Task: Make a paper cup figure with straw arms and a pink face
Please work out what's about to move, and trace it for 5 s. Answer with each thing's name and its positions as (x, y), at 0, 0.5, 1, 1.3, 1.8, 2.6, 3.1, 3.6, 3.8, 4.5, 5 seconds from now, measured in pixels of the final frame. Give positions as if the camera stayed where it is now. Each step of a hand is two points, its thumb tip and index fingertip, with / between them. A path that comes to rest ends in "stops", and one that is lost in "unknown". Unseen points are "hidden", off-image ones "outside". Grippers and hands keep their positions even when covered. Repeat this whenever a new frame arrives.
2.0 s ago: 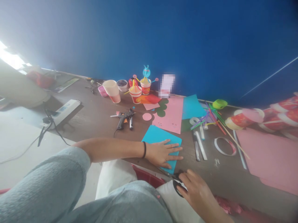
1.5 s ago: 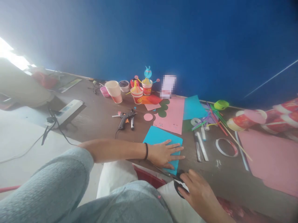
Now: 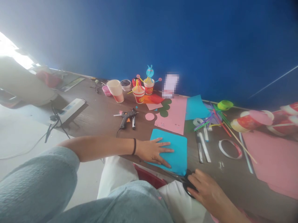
black-handled scissors: (183, 180) (181, 179) (178, 178) (177, 179) (171, 177) (164, 174) (162, 174) (162, 174) (162, 174) (208, 174) (220, 162)
left hand: (160, 165)/(170, 168) (161, 165)/(170, 168) (160, 167)/(170, 169) (161, 167)/(170, 169) (160, 167)/(170, 169) (160, 166)/(169, 167) (160, 163)/(172, 157) (160, 162)/(172, 157) (160, 162)/(172, 156) (160, 160)/(169, 153) (160, 150)/(163, 149)
right hand: (190, 184)/(191, 186) (189, 183)/(187, 181) (185, 184)/(184, 182) (185, 182)/(183, 181) (177, 181)/(177, 178) (170, 180)/(170, 177) (169, 179)/(168, 177) (168, 180)/(167, 176) (168, 179)/(168, 177) (205, 180)/(210, 182) (219, 166)/(222, 169)

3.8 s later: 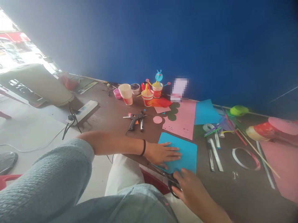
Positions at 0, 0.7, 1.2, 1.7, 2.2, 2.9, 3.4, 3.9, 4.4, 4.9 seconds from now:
black-handled scissors: (170, 178) (220, 182) (234, 171) (233, 168) stops
large blue paper sheet: (177, 155) (177, 155) (177, 155) (177, 155) (177, 155) (170, 152) (169, 144) stops
long blue paper strip: hidden hidden (178, 150) (178, 143) (184, 150) (195, 166) (184, 160) (179, 159) (178, 140) (179, 140)
left hand: (168, 166)/(180, 160) (168, 164)/(178, 157) (169, 153)/(172, 152) (170, 153)/(172, 144) (173, 165)/(175, 159) (164, 141)/(165, 132) (169, 148)/(175, 141) (185, 150)/(181, 150) (182, 138)/(177, 140) (182, 138)/(177, 140)
right hand: (176, 185)/(176, 182) (217, 189)/(222, 192) (233, 176)/(237, 179) (194, 157)/(195, 152) (194, 140)/(192, 146) (199, 152)/(198, 154) (196, 149)/(194, 151) (188, 140)/(186, 145) (185, 154)/(181, 149) (183, 155)/(179, 152)

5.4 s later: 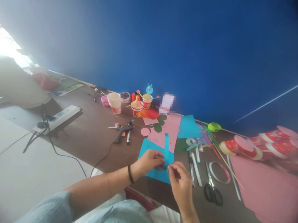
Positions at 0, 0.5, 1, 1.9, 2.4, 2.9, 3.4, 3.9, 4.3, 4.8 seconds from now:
black-handled scissors: (211, 186) (211, 186) (211, 186) (211, 184) (197, 186) (177, 190) (175, 186) stops
long blue paper strip: (167, 152) (166, 152) (165, 154) (167, 159) (168, 157) (167, 156) (171, 162) (173, 162) (177, 162) (183, 160)
left hand: (166, 161)/(165, 160) (166, 162)/(166, 161) (166, 165)/(163, 157) (161, 166)/(160, 162) (160, 163)/(158, 160) (160, 161)/(157, 159) (163, 166)/(160, 164) (164, 166)/(162, 165) (166, 168)/(164, 165) (164, 161)/(160, 160)
right hand: (170, 168)/(168, 169) (170, 166)/(169, 170) (171, 167)/(170, 167) (213, 191)/(217, 194) unknown

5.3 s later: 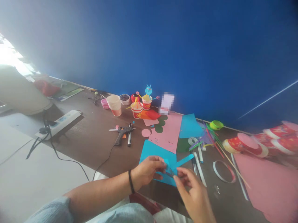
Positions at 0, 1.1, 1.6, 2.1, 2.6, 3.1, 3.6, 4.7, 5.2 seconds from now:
small blue paper piece: (167, 168) (165, 174) (163, 174) (167, 171) (167, 171) (167, 170) (168, 169) (168, 171) (161, 157)
left hand: (167, 165)/(163, 164) (166, 164)/(165, 169) (164, 162)/(165, 168) (167, 165)/(168, 172) (167, 167)/(167, 171) (166, 167)/(165, 172) (169, 167)/(166, 171) (168, 172)/(168, 175) (162, 158)/(160, 161)
right hand: (178, 177)/(179, 170) (169, 173)/(165, 166) (168, 175)/(163, 167) (169, 171)/(167, 174) (168, 170)/(167, 175) (168, 170)/(168, 178) (168, 169)/(169, 177) (171, 168)/(170, 172) (181, 177)/(180, 177)

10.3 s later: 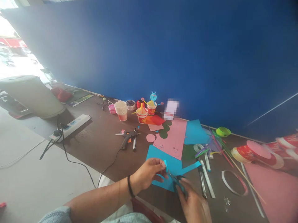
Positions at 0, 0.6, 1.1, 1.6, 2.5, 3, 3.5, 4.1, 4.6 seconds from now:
small blue paper piece: (166, 164) (169, 181) (171, 175) (170, 172) (164, 158) (163, 156) (162, 154) (169, 153) (169, 154)
left hand: (167, 165)/(164, 169) (169, 181)/(171, 185) (170, 173)/(169, 177) (170, 175)/(169, 175) (165, 161)/(163, 162) (165, 157)/(162, 162) (163, 156)/(161, 159) (171, 156)/(167, 158) (171, 157)/(168, 159)
right hand: (177, 186)/(178, 182) (172, 177)/(173, 177) (173, 173)/(176, 178) (171, 170)/(172, 172) (182, 188)/(179, 184) (184, 187)/(183, 184) (180, 185)/(180, 182) (173, 185)/(172, 189) (174, 186)/(173, 191)

